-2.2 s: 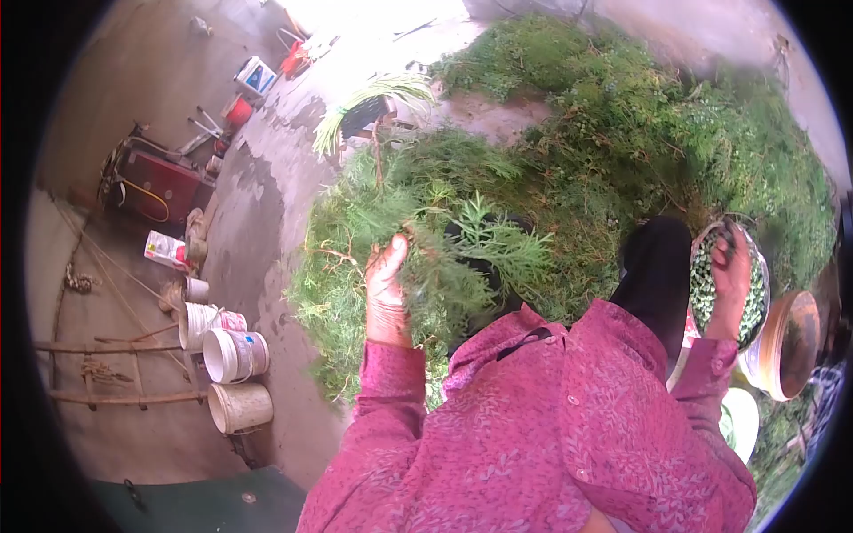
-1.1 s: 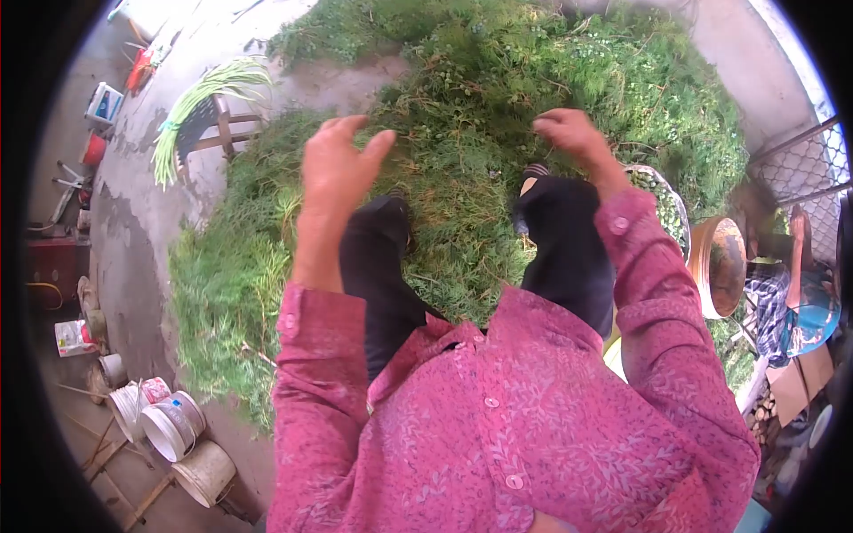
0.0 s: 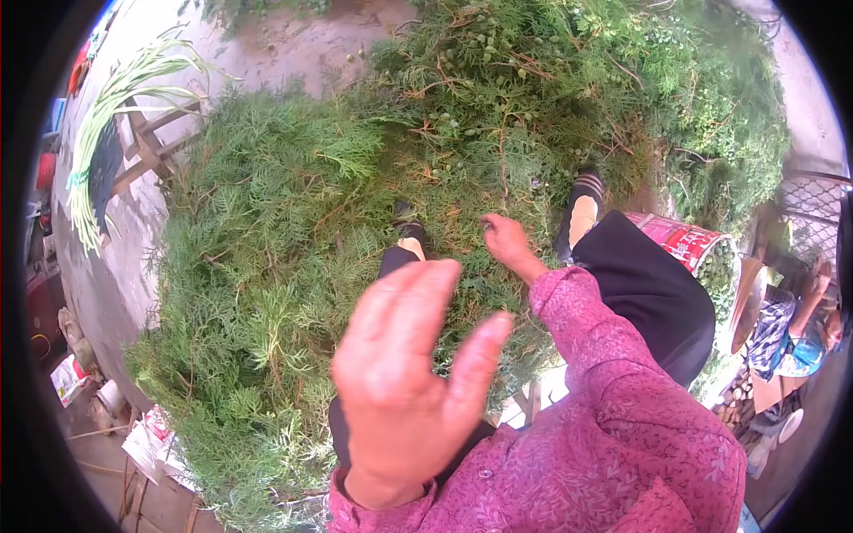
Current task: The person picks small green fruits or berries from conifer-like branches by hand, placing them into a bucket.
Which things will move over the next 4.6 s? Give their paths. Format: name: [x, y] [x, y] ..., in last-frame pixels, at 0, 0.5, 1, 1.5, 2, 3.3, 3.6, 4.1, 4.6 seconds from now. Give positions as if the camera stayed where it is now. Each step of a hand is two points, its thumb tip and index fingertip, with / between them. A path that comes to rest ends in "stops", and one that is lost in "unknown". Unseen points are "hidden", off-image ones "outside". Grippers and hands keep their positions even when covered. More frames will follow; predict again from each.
conifer branch with brown stem: [504, 173] [504, 173] [502, 170] [608, 324] [597, 278] [588, 274] [624, 259] [564, 200] [542, 243]
left hand: [499, 324]/[447, 275] [525, 321]/[486, 270] [488, 282]/[444, 234] [664, 357]/[650, 312] [635, 293]/[620, 288] [595, 167]/[633, 199] [612, 219]/[595, 181] [603, 223]/[576, 221] [516, 146]/[517, 176]
right hand: [488, 230]/[486, 215] [455, 194]/[464, 189] [521, 217]/[517, 211] [673, 356]/[653, 343] [665, 301]/[640, 255] [604, 281]/[612, 254] [685, 218]/[663, 218] [708, 177]/[675, 170] [672, 228]/[628, 218]

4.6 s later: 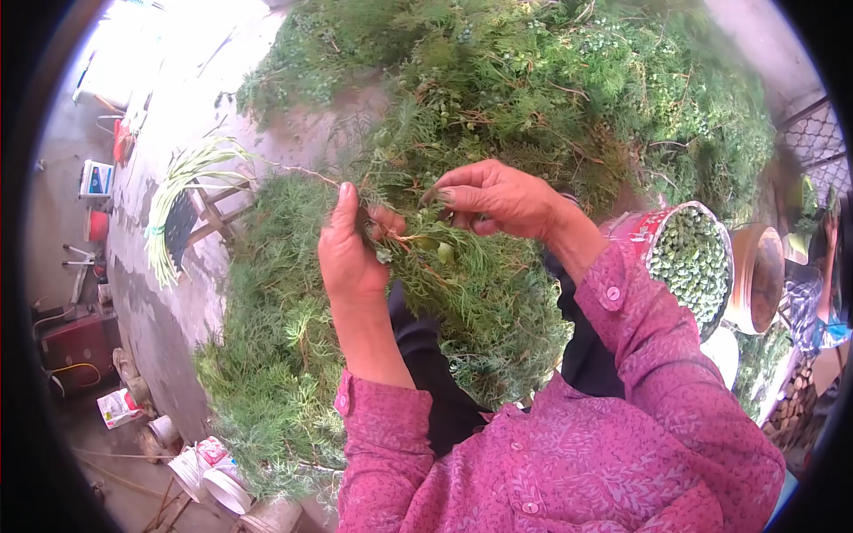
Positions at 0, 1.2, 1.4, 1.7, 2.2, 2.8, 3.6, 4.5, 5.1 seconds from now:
conifer branch with brown stem: [397, 227] [389, 215] [386, 214] [370, 214] [339, 219] [371, 221] [354, 226] [361, 226] [389, 196]
handful of green berries: hidden hidden hidden hidden [476, 189] hidden hidden [449, 226] [429, 228]
left hand: [344, 187]/[361, 197] [347, 192]/[366, 192] [354, 194]/[374, 195] [327, 195]/[351, 204] [287, 203]/[312, 222] [315, 196]/[335, 213] [300, 200]/[318, 202] [308, 196]/[326, 209] [360, 182]/[372, 195]
right hand: [442, 194]/[431, 200] [425, 224]/[406, 255] [425, 221]/[409, 241] [416, 232]/[408, 231] [467, 170]/[466, 168] [405, 259]/[398, 227] [444, 260]/[445, 262] [438, 262]/[430, 248] [418, 243]/[413, 222]

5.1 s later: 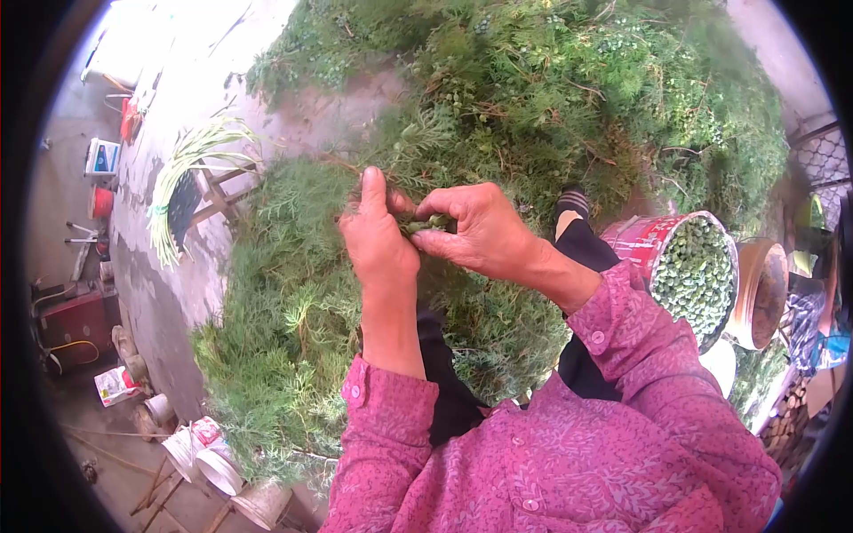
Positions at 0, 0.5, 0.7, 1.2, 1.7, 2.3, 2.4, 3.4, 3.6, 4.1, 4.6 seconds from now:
conifer branch with brown stem: [397, 187] [402, 184] [400, 177] [413, 170] [408, 187] [424, 187] [396, 192] [409, 228] [379, 239] [321, 279] [284, 302]
handful of green berries: [437, 223] [466, 238] [501, 180] [477, 165] [533, 160] hidden hidden hidden hidden hidden hidden
left hand: [368, 171]/[379, 185] [371, 170]/[381, 186] [377, 168]/[386, 185] [403, 169]/[411, 185] [380, 172]/[389, 183] [395, 189]/[385, 188] [341, 176]/[352, 188] [338, 194]/[352, 200] [319, 205]/[333, 224] [277, 235]/[281, 253] [243, 262]/[250, 277]
right hand: [425, 238]/[421, 216] [469, 230]/[447, 243] [503, 146]/[468, 162] [459, 175]/[458, 163] [522, 131]/[500, 136] [456, 201]/[454, 206] [511, 199]/[505, 203] [743, 306]/[740, 309] [750, 298]/[737, 300] [518, 337]/[519, 308] [350, 348]/[364, 316]

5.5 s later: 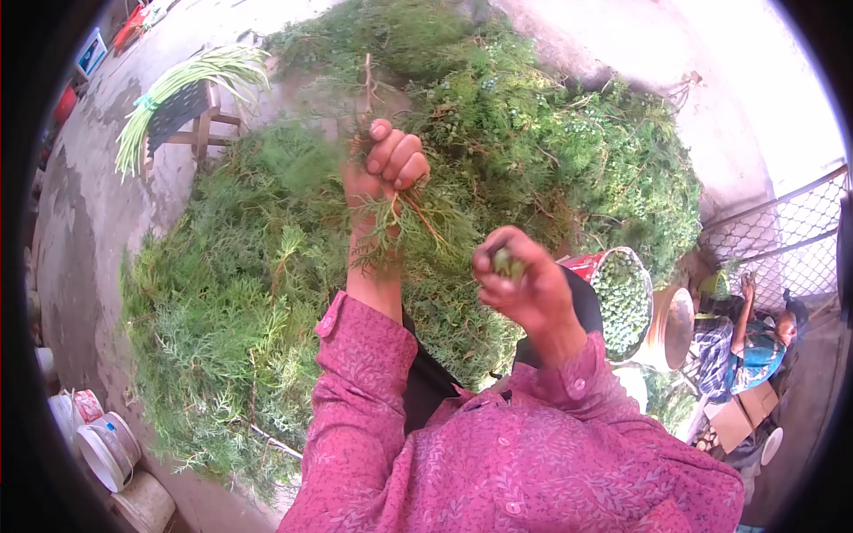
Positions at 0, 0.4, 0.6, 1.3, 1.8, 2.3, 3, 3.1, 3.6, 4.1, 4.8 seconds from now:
conifer branch with brown stem: [384, 173] [400, 178] [402, 188] [399, 191] [376, 186] [376, 172] [420, 69] [399, 51] hidden hidden hidden
left hand: [366, 125]/[373, 132] [383, 123]/[397, 139] [388, 120]/[402, 142] [402, 123]/[416, 154] [344, 141]/[347, 142] [328, 153]/[338, 152] [347, 123]/[367, 129] [356, 145]/[377, 148] [468, 165]/[462, 160] [494, 186]/[478, 167] [486, 180]/[473, 169]
right hand: [507, 245]/[488, 248] [469, 197]/[463, 196] [446, 222]/[435, 223] [443, 224]/[427, 208] [547, 231]/[553, 223] [637, 276]/[653, 267] [434, 107]/[434, 99] [403, 75]/[404, 59] [429, 202]/[435, 195] [425, 216]/[421, 205] [409, 218]/[411, 217]

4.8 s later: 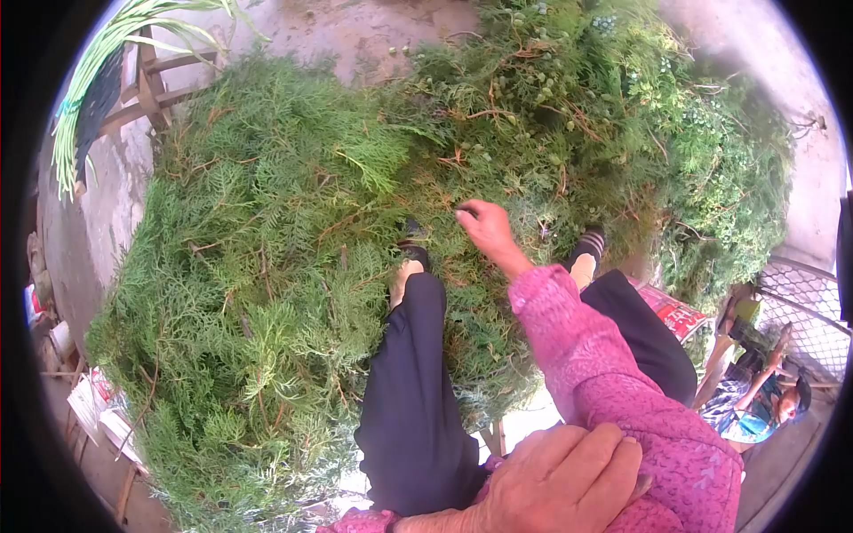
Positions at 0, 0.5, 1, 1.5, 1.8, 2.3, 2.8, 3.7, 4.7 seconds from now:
small conifer sprig: hidden hidden hidden [538, 258] [594, 493] outside outside outside outside
left hand: [644, 467]/[639, 443] [622, 455]/[623, 424] [642, 448]/[644, 419] [613, 422]/[596, 406] [578, 500]/[584, 491] outside outside outside outside
right hand: [461, 214]/[463, 210] [465, 219]/[465, 218] [450, 176]/[452, 172] [560, 268]/[558, 262] [595, 504]/[595, 493] outside outside [627, 492]/[619, 493] outside

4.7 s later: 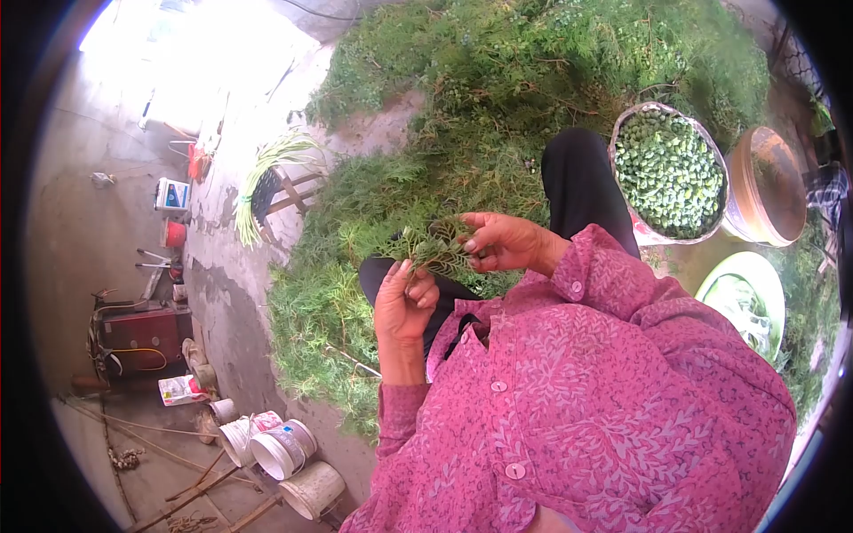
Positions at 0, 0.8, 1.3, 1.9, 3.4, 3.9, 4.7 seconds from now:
small conifer sprig: [426, 249] [454, 250] [457, 260] [437, 239] [439, 252] [438, 258] [428, 254]
left hand: [403, 262]/[407, 260] [457, 272]/[440, 249] [430, 262]/[430, 257] [411, 242]/[414, 255] [427, 251]/[426, 270] [421, 258]/[422, 269] [411, 254]/[412, 267]
right hand: [465, 240]/[449, 226] [456, 241]/[458, 245] [467, 238]/[472, 245] [674, 143]/[684, 136] [465, 241]/[459, 240] [474, 234]/[460, 228] [463, 261]/[450, 255]

